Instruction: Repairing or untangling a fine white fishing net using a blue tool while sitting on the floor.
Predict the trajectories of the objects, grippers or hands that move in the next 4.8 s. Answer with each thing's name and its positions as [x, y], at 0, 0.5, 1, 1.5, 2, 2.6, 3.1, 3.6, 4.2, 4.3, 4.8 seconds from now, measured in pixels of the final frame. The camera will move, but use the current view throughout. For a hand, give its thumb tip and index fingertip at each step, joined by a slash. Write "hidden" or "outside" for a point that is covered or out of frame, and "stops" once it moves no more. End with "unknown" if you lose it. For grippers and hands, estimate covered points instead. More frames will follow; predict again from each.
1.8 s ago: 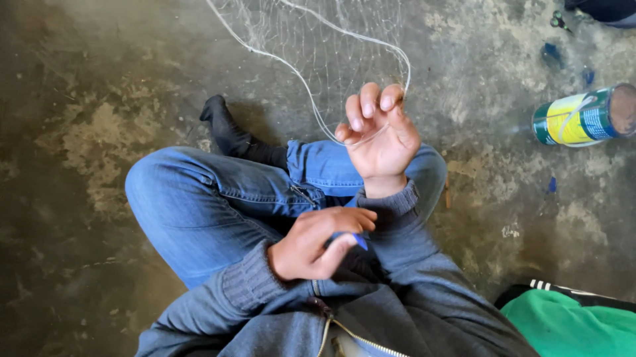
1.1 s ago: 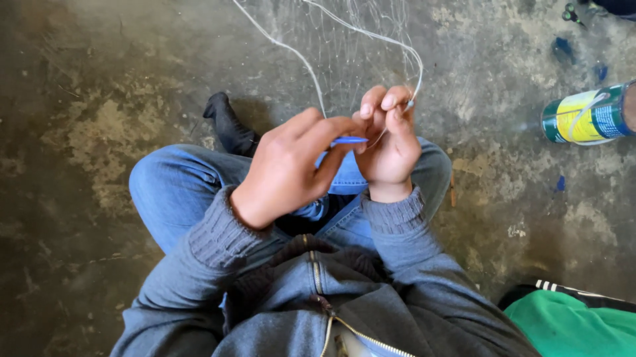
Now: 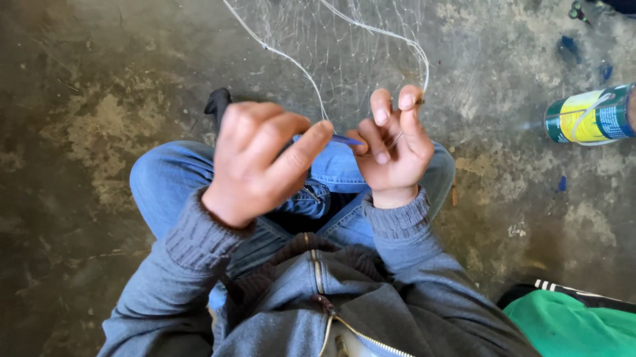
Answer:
blue netting needle: [336, 139] [330, 140] [338, 141] [328, 145] [333, 144] [334, 150] [330, 154] [331, 152] stops
left hand: [309, 136]/[326, 126] [312, 146]/[321, 140] [324, 146]/[327, 140] [320, 149]/[319, 141] [328, 149]/[327, 141] [333, 156]/[326, 148] [326, 156]/[323, 152] [326, 153]/[322, 153] [329, 151]/[324, 149] stops
right hand: [409, 109]/[406, 110] [402, 115]/[401, 115] [397, 119]/[392, 120] [406, 114]/[402, 113] [400, 119]/[398, 119] [406, 122]/[401, 120] [406, 119]/[401, 118] [402, 120]/[397, 119] stops

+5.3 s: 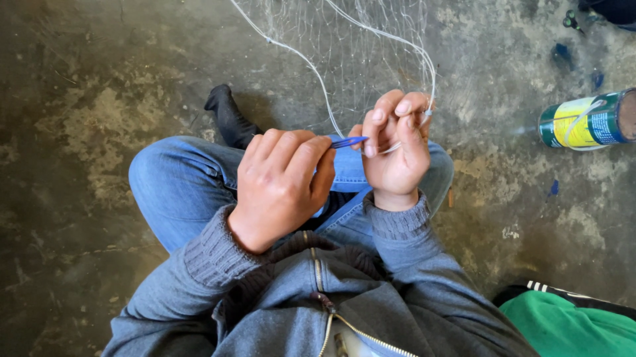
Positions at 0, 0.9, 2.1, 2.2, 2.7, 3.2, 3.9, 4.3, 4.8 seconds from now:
blue netting needle: [336, 144] [333, 142] [357, 150] [373, 167] [450, 233] [428, 265] [303, 144] [315, 152] [329, 152]
left hand: [333, 144]/[328, 142] [331, 145]/[325, 141] [349, 153]/[347, 144] [358, 179]/[361, 162] [425, 226]/[441, 219] [417, 261]/[440, 245] [299, 142]/[306, 135] [319, 153]/[322, 146] [333, 152]/[334, 149]
right hand: [405, 118]/[400, 115] [402, 116]/[397, 113] [394, 123]/[390, 121] [398, 122]/[391, 119] [399, 129]/[393, 127] [399, 114]/[395, 110] [409, 117]/[401, 108] [393, 111]/[394, 99] [409, 121]/[412, 114]

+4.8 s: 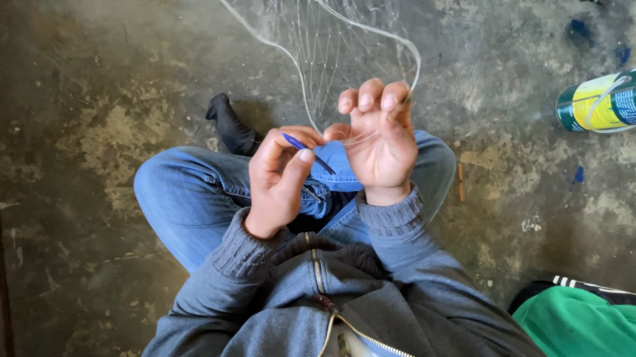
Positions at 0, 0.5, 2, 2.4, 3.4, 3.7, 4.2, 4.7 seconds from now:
blue netting needle: [308, 153] [275, 197] [345, 191] [375, 156] [411, 178] [387, 183] [378, 203] [274, 111]
fine white fishing net with edge cord: [340, 58] [354, 58] [358, 56] [342, 57] [324, 55] [334, 60] [318, 71] [339, 67]
left hand: [311, 153]/[314, 149] [282, 206]/[287, 198] [358, 203]/[361, 192] [364, 157]/[395, 146] [381, 174]/[399, 169] [388, 193]/[391, 179] [370, 209]/[396, 190] [290, 110]/[306, 113]
right hand: [386, 115]/[389, 108] [394, 111]/[398, 107] [396, 95]/[394, 89] [378, 109]/[381, 102] [324, 122]/[359, 107] [348, 124]/[367, 111] [366, 143]/[354, 105] [369, 133]/[368, 91]

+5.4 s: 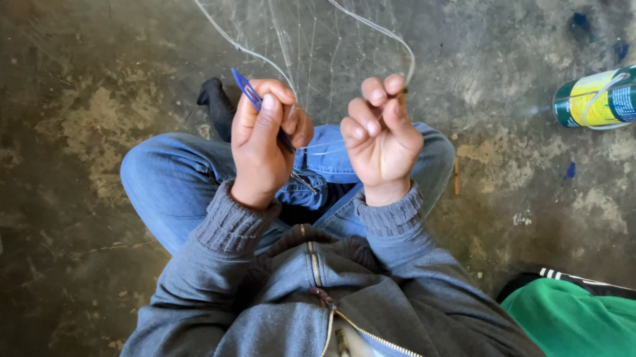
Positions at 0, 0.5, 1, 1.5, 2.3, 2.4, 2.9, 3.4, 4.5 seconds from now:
blue netting needle: [258, 104] [253, 104] [244, 106] [252, 110] [256, 104] [253, 104] [261, 107] [248, 148] [337, 66]
fine white fishing net with edge cord: [333, 58] [313, 53] [311, 56] [312, 55] [322, 65] [323, 64] [330, 65] [347, 63] [347, 28]
left hand: [272, 98]/[289, 97] [268, 96]/[286, 96] [256, 98]/[274, 97] [265, 103]/[283, 103] [276, 101]/[292, 94] [274, 102]/[290, 93] [275, 102]/[290, 95] [255, 137]/[278, 122] [345, 81]/[324, 96]
right hand: [394, 104]/[393, 85] [377, 97]/[357, 86] [377, 101]/[362, 99] [374, 105]/[344, 98] [412, 113]/[410, 85] [414, 116]/[414, 86] [409, 115]/[411, 100] [408, 105]/[403, 91] [395, 98]/[381, 87]

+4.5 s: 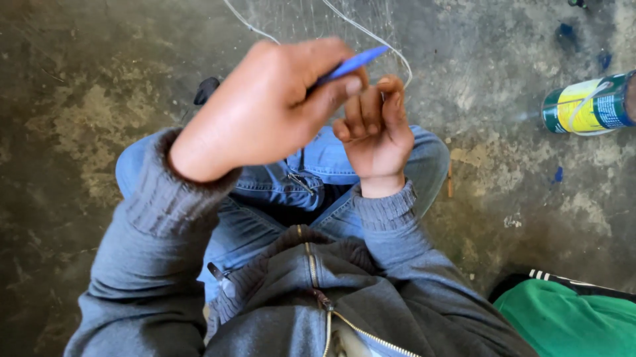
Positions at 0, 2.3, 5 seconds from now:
blue netting needle: [343, 67] [394, 50] hidden
fine white fishing net with edge cord: [350, 32] [373, 78] [321, 83]
left hand: [350, 81]/[329, 96] [385, 26]/[377, 38] unknown
right hand: [395, 100]/[382, 90] [373, 110]/[360, 113] [392, 124]/[356, 124]

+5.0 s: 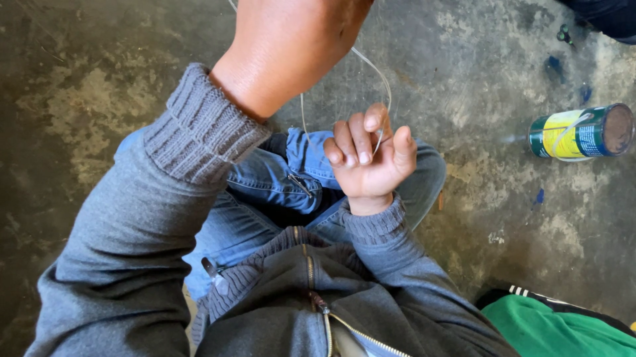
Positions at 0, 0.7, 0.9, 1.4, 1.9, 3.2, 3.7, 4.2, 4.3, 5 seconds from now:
blue netting needle: hidden [299, 198] [292, 207] [348, 238] [348, 226] [349, 152] [355, 202] [359, 236] [361, 330] [306, 121]
fine white fishing net with edge cord: [343, 84] [348, 74] [355, 75] [356, 78] [360, 81] [350, 74] [343, 72] [347, 76] [353, 77] [357, 64]
right hand: [408, 129]/[373, 126] [418, 135]/[396, 131] [423, 134]/[400, 127] [359, 157]/[391, 130] [379, 165]/[400, 126] [365, 169]/[376, 125] [352, 176]/[359, 135] [378, 173]/[385, 134] [384, 166]/[393, 128] [397, 111]/[373, 117]

